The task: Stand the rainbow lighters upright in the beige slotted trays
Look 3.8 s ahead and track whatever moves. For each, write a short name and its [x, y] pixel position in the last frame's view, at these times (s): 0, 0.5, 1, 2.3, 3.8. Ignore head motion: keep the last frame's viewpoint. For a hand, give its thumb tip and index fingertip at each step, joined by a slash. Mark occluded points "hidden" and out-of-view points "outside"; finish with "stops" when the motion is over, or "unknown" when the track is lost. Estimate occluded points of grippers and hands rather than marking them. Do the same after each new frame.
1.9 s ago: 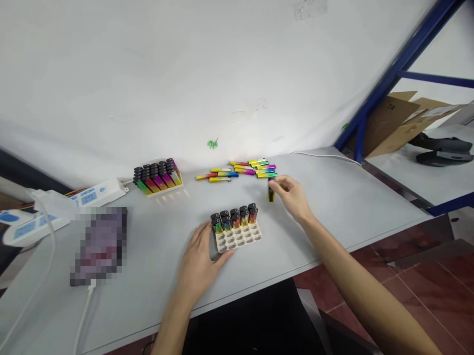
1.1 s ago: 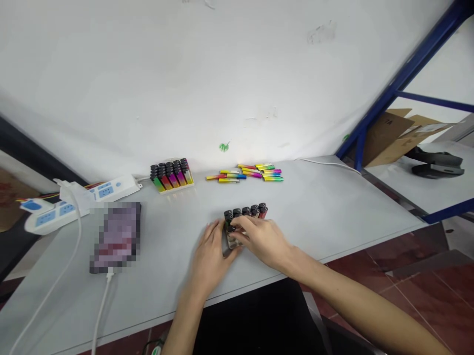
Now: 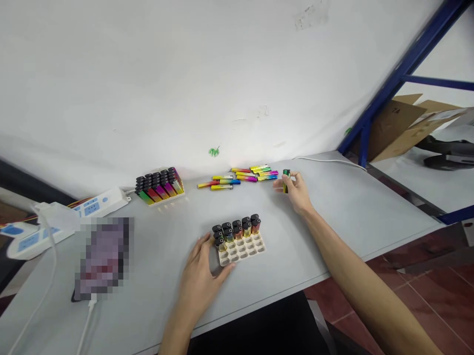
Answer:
green and yellow lighter: [286, 181] [285, 189] [283, 190] [273, 192] [233, 240]
right hand: [280, 179]/[283, 180] [286, 177]/[284, 193] [283, 178]/[282, 196] [279, 189]/[280, 187] [272, 179]/[268, 178]

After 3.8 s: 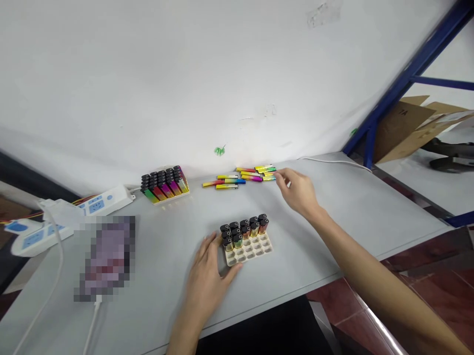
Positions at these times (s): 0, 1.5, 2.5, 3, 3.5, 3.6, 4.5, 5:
blue and yellow lighter: [270, 178] [283, 189] [271, 195] [270, 220] [249, 238] stops
right hand: [277, 178]/[273, 177] [282, 179]/[284, 194] [268, 192]/[269, 192] [275, 223]/[275, 213] [253, 243]/[252, 233] [253, 242]/[252, 233] [258, 213]/[274, 221] [283, 180]/[284, 173]

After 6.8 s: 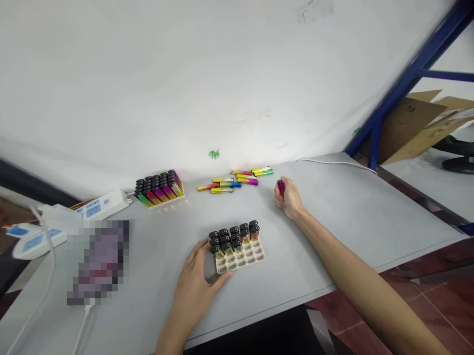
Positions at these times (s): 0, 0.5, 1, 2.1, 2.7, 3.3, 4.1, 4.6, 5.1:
magenta and yellow lighter: [281, 188] [279, 188] [273, 202] [247, 243] stops
green and yellow lighter: [264, 173] [264, 173] [264, 173] [264, 173] [269, 181] [275, 187] [284, 190] [283, 190] [268, 196]
right hand: [281, 176]/[281, 192] [281, 176]/[274, 190] [276, 202]/[276, 202] [266, 187]/[271, 195] [274, 185]/[274, 181] [272, 181]/[275, 185] [282, 180]/[286, 196] [282, 180]/[286, 196] [266, 194]/[266, 198]

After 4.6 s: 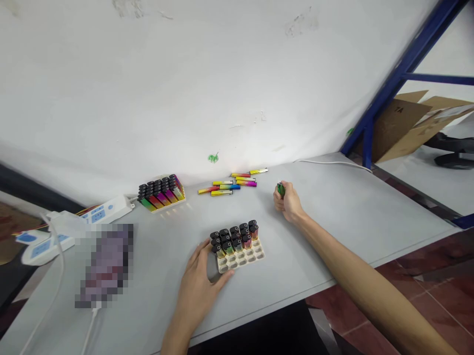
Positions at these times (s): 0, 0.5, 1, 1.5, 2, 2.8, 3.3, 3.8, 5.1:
green and yellow lighter: [281, 190] [266, 197] [262, 232] [256, 238] stops
yellow and silver lighter: [258, 171] [258, 171] [258, 171] [258, 171] [258, 171] [275, 179] [273, 190] [275, 189] [246, 236]
right hand: [279, 181]/[283, 196] [264, 195]/[265, 198] [264, 231]/[268, 223] [264, 243]/[269, 242] [283, 210]/[281, 211] [271, 177]/[276, 178] [274, 176]/[275, 194] [275, 176]/[276, 194] [254, 242]/[255, 232]

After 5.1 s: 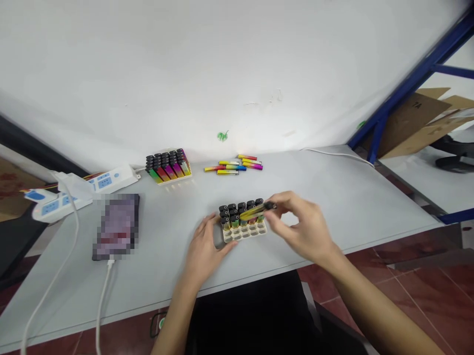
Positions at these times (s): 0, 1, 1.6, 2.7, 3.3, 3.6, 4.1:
yellow and silver lighter: [256, 210] [227, 230] stops
yellow and silver lighter: [227, 173] [227, 173] [234, 172] [263, 174] [268, 176] stops
left hand: [233, 240]/[220, 217] [228, 235]/[220, 215] stops
right hand: [264, 215]/[265, 207] [228, 217]/[243, 221] [238, 179]/[241, 173] [258, 171]/[261, 173] [269, 167]/[271, 181] [270, 164]/[269, 182] [272, 165]/[263, 177]

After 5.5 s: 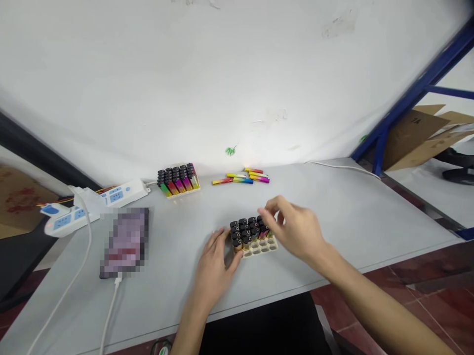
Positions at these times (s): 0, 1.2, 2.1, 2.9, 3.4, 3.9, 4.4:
blue and yellow lighter: [244, 180] [270, 188] [276, 193] [280, 191] [257, 239] stops
right hand: [260, 209]/[267, 211] [270, 181]/[270, 186] [276, 181]/[277, 197] [285, 188]/[284, 190] [260, 243]/[258, 237] [270, 204]/[269, 203] [267, 186]/[268, 183]

